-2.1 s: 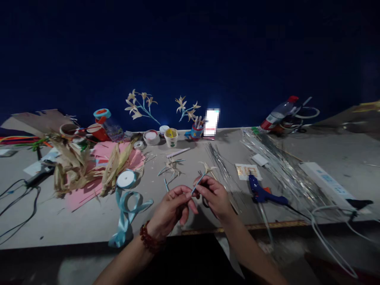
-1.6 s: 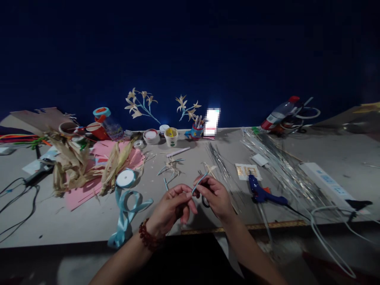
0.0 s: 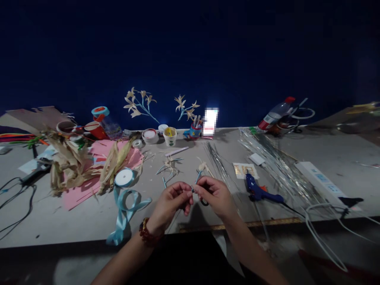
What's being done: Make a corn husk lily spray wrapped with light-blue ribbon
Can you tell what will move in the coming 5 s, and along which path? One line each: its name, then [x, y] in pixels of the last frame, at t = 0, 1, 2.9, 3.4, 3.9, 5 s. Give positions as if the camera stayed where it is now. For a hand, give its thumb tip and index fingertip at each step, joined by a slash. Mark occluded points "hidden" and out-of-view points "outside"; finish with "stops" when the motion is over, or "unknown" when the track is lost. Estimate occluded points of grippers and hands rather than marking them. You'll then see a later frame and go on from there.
corn husk lily with blue-wrapped wire stem: [197, 183] [194, 183] [193, 179] stops
blue hot glue gun: [258, 191] [258, 191] [258, 206] [220, 206] stops
right hand: [194, 186]/[197, 190] [209, 188]/[206, 181] [242, 207]/[238, 206] [212, 212]/[211, 206] [213, 210]/[214, 199] [213, 210]/[213, 201]

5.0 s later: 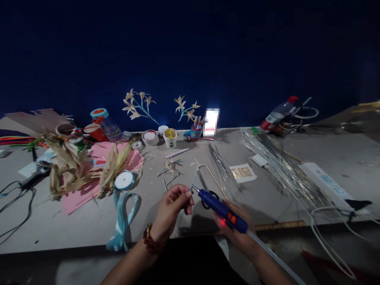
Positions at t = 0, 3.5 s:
corn husk lily with blue-wrapped wire stem: [193, 183] outside
left hand: [192, 191]/[190, 194] outside/[297, 282]

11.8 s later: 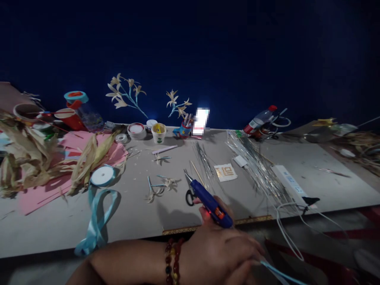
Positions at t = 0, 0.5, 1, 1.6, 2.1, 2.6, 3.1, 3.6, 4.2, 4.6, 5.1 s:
corn husk lily with blue-wrapped wire stem: [273, 270] [269, 258] [189, 182] [170, 175] [171, 177] [172, 178] [172, 178] [173, 176] [173, 176] [174, 177] [151, 168]
blue hot glue gun: [211, 203] hidden hidden [189, 215] [183, 214] [187, 213] [185, 213] [186, 210] [189, 211] [192, 210] [219, 193]
left hand: [252, 265]/[266, 266] [248, 254]/[256, 257] [184, 194]/[185, 197] [167, 187]/[166, 190] [168, 187]/[167, 191] [169, 187]/[167, 191] [171, 187]/[168, 191] [171, 186]/[168, 191] [171, 186]/[169, 191] [171, 187]/[169, 192] [150, 182]/[146, 184]

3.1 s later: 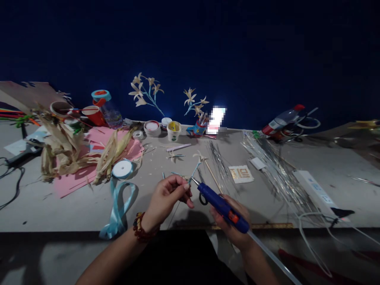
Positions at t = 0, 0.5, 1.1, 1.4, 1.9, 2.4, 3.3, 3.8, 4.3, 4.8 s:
corn husk lily with blue-wrapped wire stem: [192, 175] [193, 174] [193, 174] [194, 174] [171, 165] [176, 173] [167, 174] [181, 178] [187, 181] [189, 187]
blue hot glue gun: [223, 207] [223, 206] [223, 207] [225, 207] [243, 193] [264, 186] [263, 196] stops
left hand: [191, 184]/[188, 188] [192, 183]/[187, 188] [192, 183]/[188, 188] [191, 184]/[188, 188] [171, 177]/[167, 179] [176, 181]/[173, 183] [166, 182]/[165, 186] [177, 188]/[174, 191] [182, 191]/[179, 194] [185, 198]/[180, 200]
right hand: [213, 211]/[216, 199] [212, 211]/[216, 198] [212, 213]/[214, 201] [212, 212]/[215, 201] [228, 198]/[229, 192] [260, 196]/[254, 182] unknown

